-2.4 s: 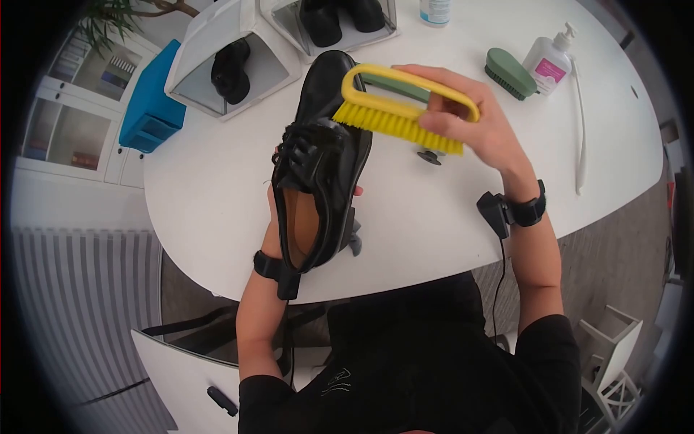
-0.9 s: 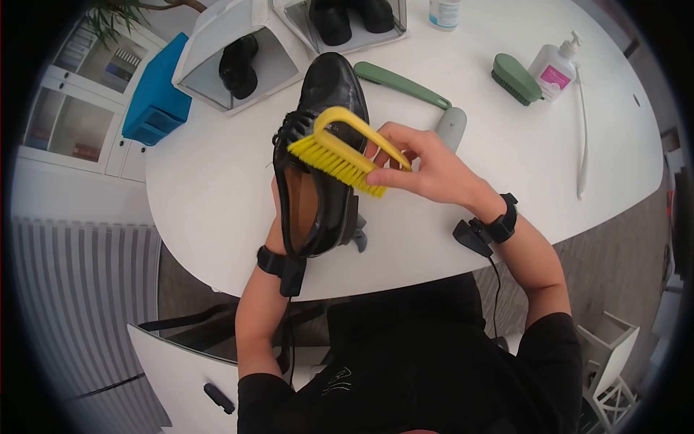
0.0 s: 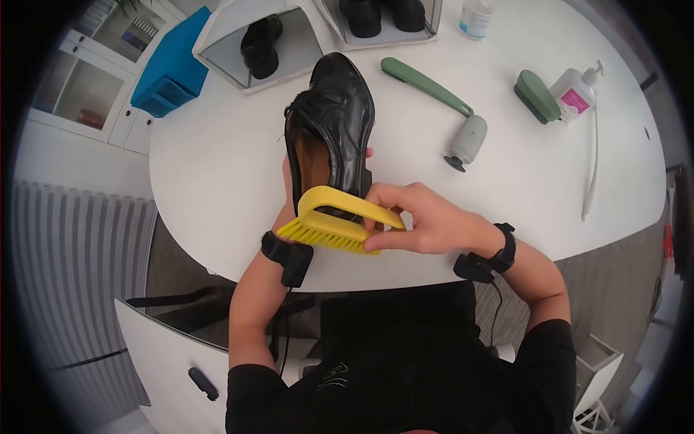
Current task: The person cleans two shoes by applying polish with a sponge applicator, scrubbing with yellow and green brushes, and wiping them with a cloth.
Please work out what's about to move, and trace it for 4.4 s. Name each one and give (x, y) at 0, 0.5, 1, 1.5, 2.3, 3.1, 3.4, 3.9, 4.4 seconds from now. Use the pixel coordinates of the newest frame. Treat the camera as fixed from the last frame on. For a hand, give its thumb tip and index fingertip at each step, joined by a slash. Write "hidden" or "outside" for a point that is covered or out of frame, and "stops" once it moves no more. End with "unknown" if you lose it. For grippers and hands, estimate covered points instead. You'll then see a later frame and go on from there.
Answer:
black leather lace-up shoe: (331, 132) (330, 135) (343, 143) (316, 126) (341, 137) (347, 137) (348, 137) (363, 158) (353, 142)
yellow scrub brush: (338, 220) (343, 199) (412, 103) (411, 113) (366, 207) (374, 212) (372, 210) (407, 102) (412, 118)
left hand: (295, 128)/(353, 123) (295, 135)/(350, 125) (310, 128)/(368, 127) (281, 120)/(333, 112) (294, 118)/(345, 119) (305, 120)/(325, 118) (306, 119)/(322, 112) (329, 128)/(339, 110) (315, 125)/(350, 125)
right hand: (371, 248)/(371, 223) (371, 227)/(382, 199) (415, 130)/(432, 130) (426, 129)/(432, 123) (395, 218)/(378, 192) (403, 227)/(390, 206) (397, 218)/(388, 194) (423, 124)/(434, 106) (418, 128)/(425, 111)

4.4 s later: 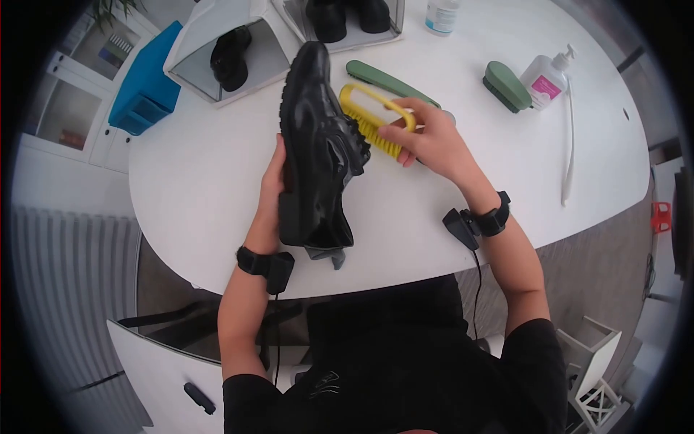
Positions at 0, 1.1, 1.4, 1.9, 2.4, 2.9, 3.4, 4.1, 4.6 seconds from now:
black leather lace-up shoe: (319, 149) (341, 171) (338, 161) (348, 173) (355, 183) (353, 176) (349, 173) (339, 165) (351, 176)
yellow scrub brush: (376, 119) (335, 109) stops
grey polish bottle with sponge applicator: (448, 117) (429, 133) (438, 81) (383, 130) (417, 70) (454, 62) (417, 100) (447, 70) (403, 110)
left hand: (281, 135)/(316, 131) (305, 146)/(340, 149) (302, 135)/(344, 143) (340, 166)/(337, 129) (350, 179)/(346, 130) (342, 181)/(346, 138) (334, 173)/(348, 149) (314, 168)/(334, 153) (328, 195)/(357, 172)
right hand: (382, 129)/(390, 112) (421, 132)/(441, 99) (427, 87)/(434, 66) (378, 152)/(375, 114) (394, 101)/(413, 71) (431, 82)/(443, 62) (390, 129)/(400, 96) (421, 92)/(424, 69) (386, 140)/(395, 100)

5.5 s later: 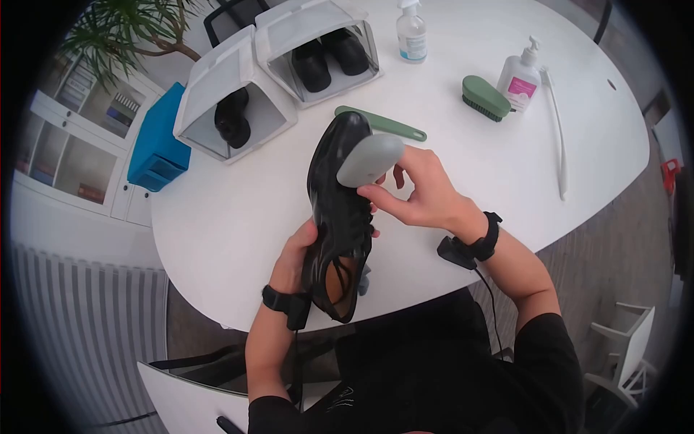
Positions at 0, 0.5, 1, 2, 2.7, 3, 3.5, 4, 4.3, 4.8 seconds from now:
grey polish bottle with sponge applicator: (369, 161) (403, 97) (374, 147) (383, 146) (420, 101) (383, 155) (407, 117) (374, 156) (387, 140) (391, 135)
left hand: (306, 217)/(359, 199) (329, 233)/(374, 208) (312, 208)/(361, 192) (310, 204)/(358, 188) (311, 222)/(367, 208) (296, 202)/(358, 194) (311, 217)/(367, 205) (291, 203)/(351, 187) (295, 208)/(358, 188) (289, 201)/(348, 186)
right hand: (365, 195)/(359, 160) (394, 124)/(406, 104) (365, 181)/(363, 152) (366, 180)/(370, 152) (397, 126)/(409, 103) (367, 185)/(370, 155) (382, 147)/(394, 118) (363, 185)/(364, 154) (369, 169)/(373, 140) (372, 161)/(379, 131)

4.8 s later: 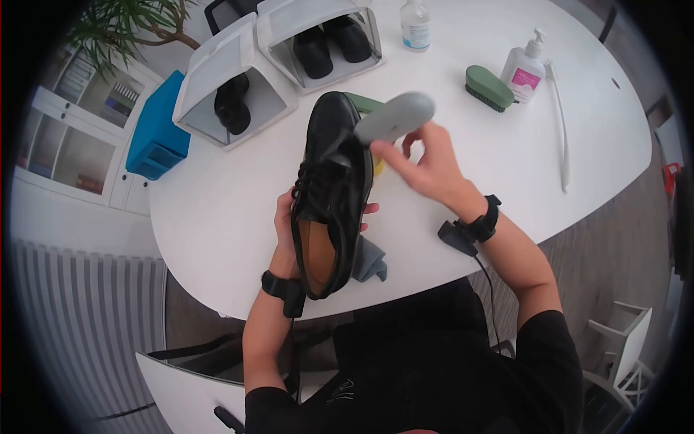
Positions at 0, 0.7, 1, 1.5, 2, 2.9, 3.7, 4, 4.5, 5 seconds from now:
black leather lace-up shoe: (330, 193) (332, 196) (324, 191) (321, 192) (322, 192) (312, 192) (309, 187) (321, 191) stops
grey polish bottle with sponge applicator: (394, 119) (417, 91) (375, 144) (406, 101) (389, 117) (394, 114) (353, 176) (381, 127) (378, 133) (375, 141)
left hand: (289, 185)/(350, 171) (277, 183)/(352, 175) (274, 182)/(343, 168) (276, 176)/(345, 166) (278, 176)/(347, 169) (277, 174)/(340, 170) (267, 181)/(314, 167) (275, 178)/(339, 168) (288, 182)/(340, 168) (290, 182)/(343, 170)
right hand: (374, 145)/(382, 116) (397, 112)/(407, 93) (362, 172)/(366, 146) (389, 123)/(401, 101) (372, 146)/(383, 114) (382, 131)/(393, 110) (345, 204)/(347, 175) (365, 151)/(375, 127) (361, 160)/(374, 135) (357, 171)/(367, 151)

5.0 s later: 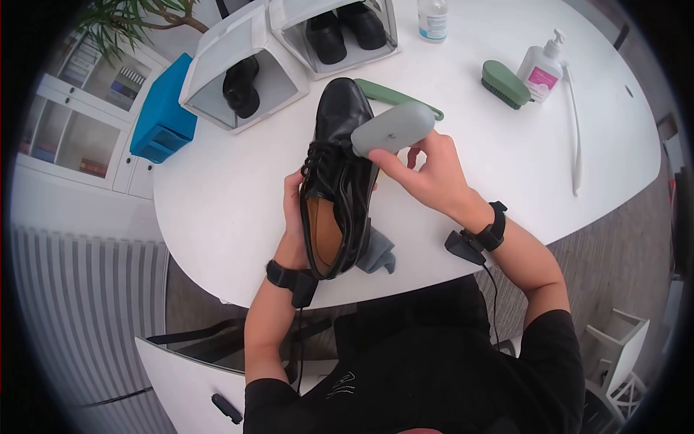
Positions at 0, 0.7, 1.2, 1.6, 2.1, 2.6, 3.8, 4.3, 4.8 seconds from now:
black leather lace-up shoe: (337, 178) (325, 174) (325, 172) (321, 172) (318, 172) (303, 173) (298, 171) (298, 173) (290, 174)
grey polish bottle with sponge applicator: (391, 129) (378, 151) (372, 165) (374, 154) (365, 166) (370, 154) (357, 216) (356, 212) (358, 219)
left hand: (300, 167)/(356, 158) (283, 167)/(325, 152) (285, 163)/(322, 150) (281, 164)/(318, 152) (275, 165)/(318, 148) (259, 167)/(309, 149) (255, 165)/(304, 138) (253, 165)/(299, 137) (252, 169)/(292, 139)
right hand: (372, 158)/(383, 139) (364, 179)/(369, 157) (357, 193)/(361, 167) (366, 171)/(366, 144) (363, 188)/(360, 160) (364, 175)/(369, 151) (359, 230)/(348, 202) (348, 230)/(344, 196) (354, 230)/(346, 201)

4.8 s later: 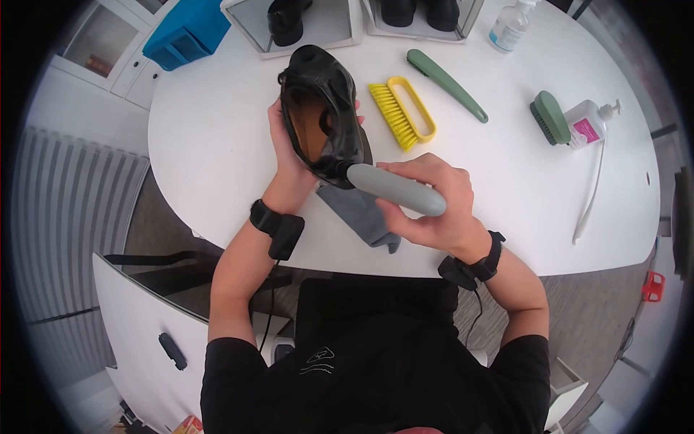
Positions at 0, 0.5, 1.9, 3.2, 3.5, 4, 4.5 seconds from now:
black leather lace-up shoe: (322, 116) (328, 113) (357, 119) (372, 147) (366, 151) (354, 141) (364, 145)
grey polish bottle with sponge applicator: (395, 190) (401, 187) (471, 147) (411, 136) (389, 180) (375, 261) (391, 249)
left hand: (282, 97)/(337, 81) (284, 94)/(342, 82) (336, 108)/(357, 113) (353, 107)/(350, 112) (349, 104)/(347, 112) (318, 91)/(334, 110) (327, 94)/(355, 115)
right hand: (382, 199)/(393, 167) (389, 198)/(400, 162) (452, 155)/(475, 121) (386, 149)/(400, 105) (375, 204)/(369, 167) (388, 253)/(354, 242) (390, 246)/(359, 232)

